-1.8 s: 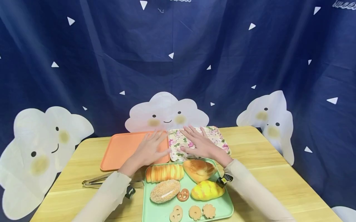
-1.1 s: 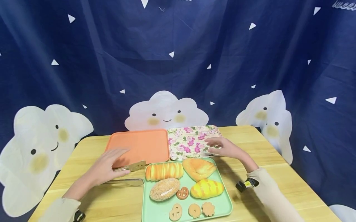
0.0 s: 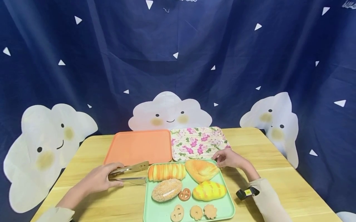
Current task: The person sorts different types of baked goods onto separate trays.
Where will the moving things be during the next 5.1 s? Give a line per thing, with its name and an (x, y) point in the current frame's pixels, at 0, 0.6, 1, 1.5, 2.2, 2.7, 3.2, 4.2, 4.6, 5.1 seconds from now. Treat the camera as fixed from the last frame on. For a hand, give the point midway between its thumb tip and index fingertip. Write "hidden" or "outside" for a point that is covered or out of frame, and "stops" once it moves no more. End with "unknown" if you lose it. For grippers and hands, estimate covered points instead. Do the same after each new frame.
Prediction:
metal tongs: (123, 175) (130, 165) (134, 164) (134, 164) (137, 164) (136, 164) (130, 148) (116, 136) (101, 142) (100, 143)
long orange striped bread: (167, 172) (167, 172) (167, 172) (167, 172) (170, 170) (170, 168) (167, 145) (145, 126) (130, 131) (127, 136)
left hand: (122, 178) (133, 167) (136, 167) (137, 167) (142, 168) (141, 167) (135, 151) (119, 137) (103, 142) (101, 145)

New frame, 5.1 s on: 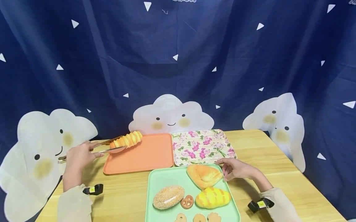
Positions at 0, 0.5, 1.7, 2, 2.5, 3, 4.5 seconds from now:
metal tongs: (99, 149) (99, 151) (120, 140) (150, 145) (172, 156) (178, 160) (176, 160)
left hand: (101, 151) (102, 151) (124, 142) (155, 146) (178, 159) (181, 161) (178, 164)

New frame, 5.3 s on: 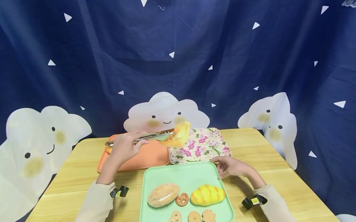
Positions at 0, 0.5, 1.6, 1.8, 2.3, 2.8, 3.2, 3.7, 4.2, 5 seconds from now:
metal tongs: (142, 138) (131, 138) (126, 142) (128, 142) (129, 143) (129, 142) (126, 140) (135, 146) (138, 161) (136, 177)
triangular golden pastry: (176, 135) (161, 132) (152, 139) (152, 140) (152, 141) stops
left hand: (147, 139) (136, 138) (129, 142) (131, 142) (131, 143) (130, 142) (129, 141) (139, 148) (141, 164) (136, 181)

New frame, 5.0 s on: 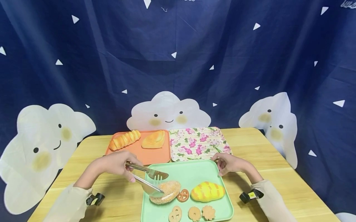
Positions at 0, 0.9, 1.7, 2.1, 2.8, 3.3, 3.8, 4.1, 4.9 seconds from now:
metal tongs: (138, 173) (140, 174) (130, 146) (116, 142) (102, 148) (103, 150) (103, 152) (103, 152) (99, 149)
oval sesame bread: (165, 192) (169, 183) (163, 141) (148, 135) (131, 143) (128, 147) stops
left hand: (138, 177) (143, 177) (134, 148) (120, 144) (106, 149) (104, 153) (104, 154) (104, 154) (104, 151)

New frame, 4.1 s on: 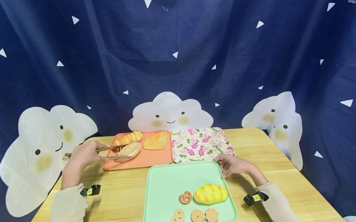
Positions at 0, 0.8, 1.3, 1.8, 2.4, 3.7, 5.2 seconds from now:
metal tongs: (105, 153) (101, 150) (113, 137) (151, 147) (176, 171) (183, 182) (136, 146)
yellow striped bread roll: (211, 194) (211, 194) (211, 194) (211, 194) (211, 194) (212, 192) (169, 142)
left hand: (106, 155) (105, 152) (115, 139) (154, 149) (178, 175) (185, 185) (141, 148)

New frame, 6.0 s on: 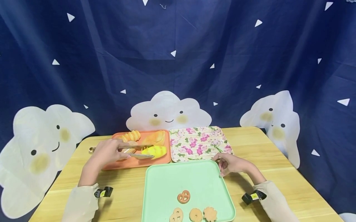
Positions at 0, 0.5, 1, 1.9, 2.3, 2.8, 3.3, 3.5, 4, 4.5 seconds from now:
metal tongs: (125, 151) (124, 152) (124, 153) (133, 146) (152, 160) (159, 181) (164, 182) (165, 182) (166, 182) (164, 173)
small brown pretzel cookie: (184, 197) (184, 197) (184, 197) (184, 197) (184, 197) (184, 197) (186, 193) (187, 193) (189, 191) (188, 179)
left hand: (127, 153) (127, 154) (127, 156) (135, 148) (156, 163) (161, 185) (165, 186) (165, 186) (167, 186) (167, 176)

